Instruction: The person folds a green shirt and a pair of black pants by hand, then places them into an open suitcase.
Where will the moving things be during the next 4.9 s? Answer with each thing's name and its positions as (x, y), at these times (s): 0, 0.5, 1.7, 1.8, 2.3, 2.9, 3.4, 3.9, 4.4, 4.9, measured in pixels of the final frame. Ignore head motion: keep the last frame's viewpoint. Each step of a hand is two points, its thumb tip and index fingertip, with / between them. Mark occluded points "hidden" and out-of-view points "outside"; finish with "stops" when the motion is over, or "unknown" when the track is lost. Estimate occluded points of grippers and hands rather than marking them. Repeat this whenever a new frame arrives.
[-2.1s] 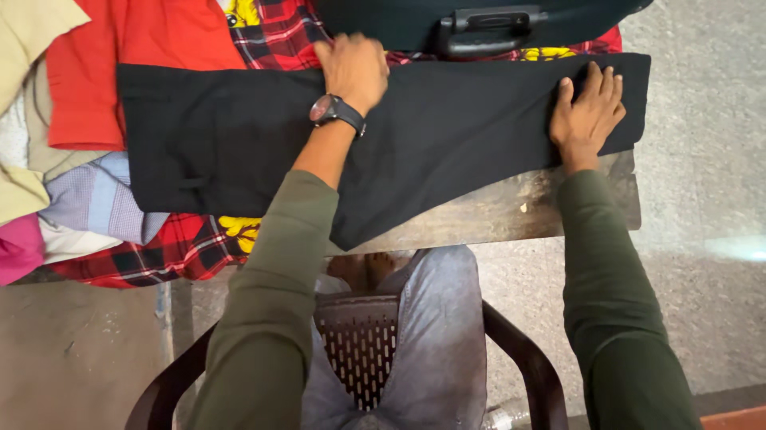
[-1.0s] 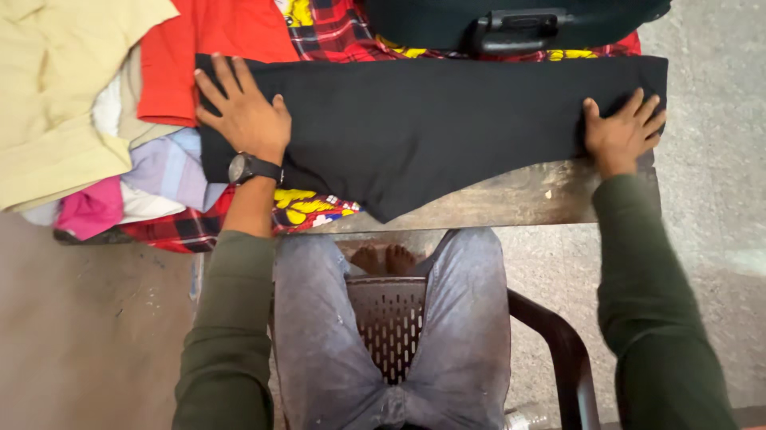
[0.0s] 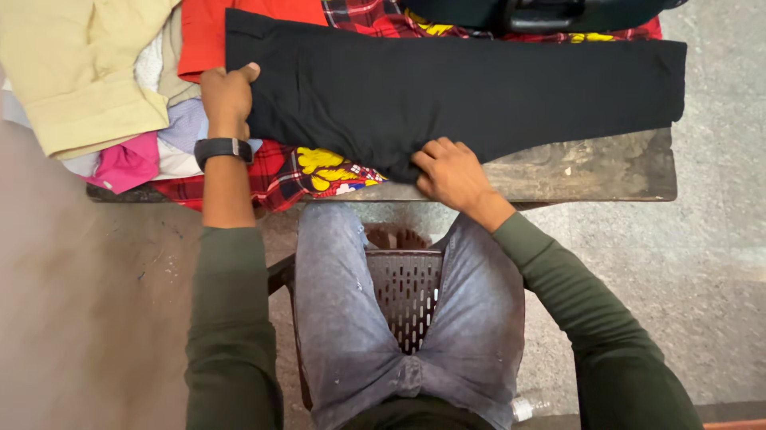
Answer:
black pants: (437, 96) (447, 103) (504, 95) (501, 93) (508, 95) (501, 93) (504, 96) (508, 91) (507, 103) (507, 103)
left hand: (255, 67)/(240, 83) (276, 58)/(252, 54) (415, 136)/(367, 91) (426, 139)/(369, 87) (399, 173)/(394, 166) (409, 165)/(401, 150) (403, 166)/(413, 124) (404, 167)/(413, 124) (412, 88)/(396, 45) (404, 81)/(382, 40)
right hand: (422, 180)/(416, 157) (412, 169)/(402, 129) (477, 112)/(496, 83) (477, 105)/(487, 87) (494, 97)/(501, 105) (474, 132)/(484, 123) (459, 67)/(477, 47) (442, 121)/(455, 78) (452, 125)/(471, 86) (452, 123)/(470, 85)

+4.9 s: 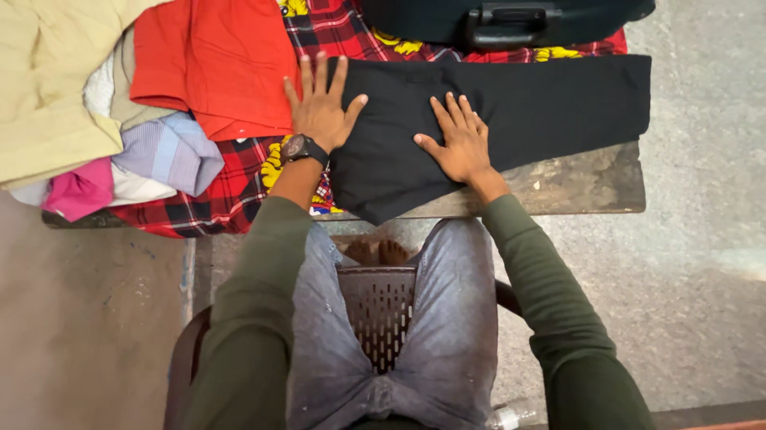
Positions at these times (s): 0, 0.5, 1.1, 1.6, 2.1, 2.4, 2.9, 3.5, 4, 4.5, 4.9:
black pants: (473, 117) (457, 114) (411, 122) (407, 121) (406, 121) (405, 121) (393, 127) (371, 130) (372, 117) (374, 123) (375, 124)
left hand: (364, 98)/(339, 58) (351, 113)/(329, 107) (266, 110)/(241, 106) (459, 170)/(464, 129) (464, 176)/(467, 135) (464, 169)/(465, 139) (448, 156)/(455, 113) (443, 141)/(439, 118) (429, 139)/(423, 133) (421, 138)/(405, 134) (421, 121)/(404, 110)
right hand: (417, 138)/(433, 98) (437, 117)/(449, 96) (522, 116)/(543, 101) (537, 111)/(560, 77) (582, 104)/(613, 91) (587, 110)/(603, 115) (546, 89)/(562, 60) (499, 110)/(512, 96) (490, 108)/(491, 101) (515, 98)/(514, 97) (509, 101)/(507, 106)

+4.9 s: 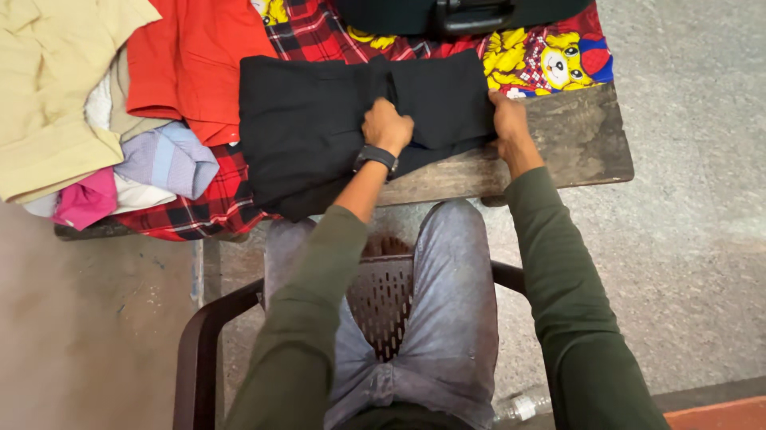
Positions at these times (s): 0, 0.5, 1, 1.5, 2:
black pants: (359, 122) (356, 120) (364, 114) (348, 127) (326, 127)
left hand: (404, 116)/(387, 107) (385, 112)/(376, 92) (294, 137)/(248, 106) (333, 170)/(336, 146) (270, 123)/(253, 121)
right hand: (490, 92)/(490, 98) (470, 101)/(485, 105) (495, 86)/(508, 90) (424, 60)/(429, 43) (262, 197)/(259, 172)

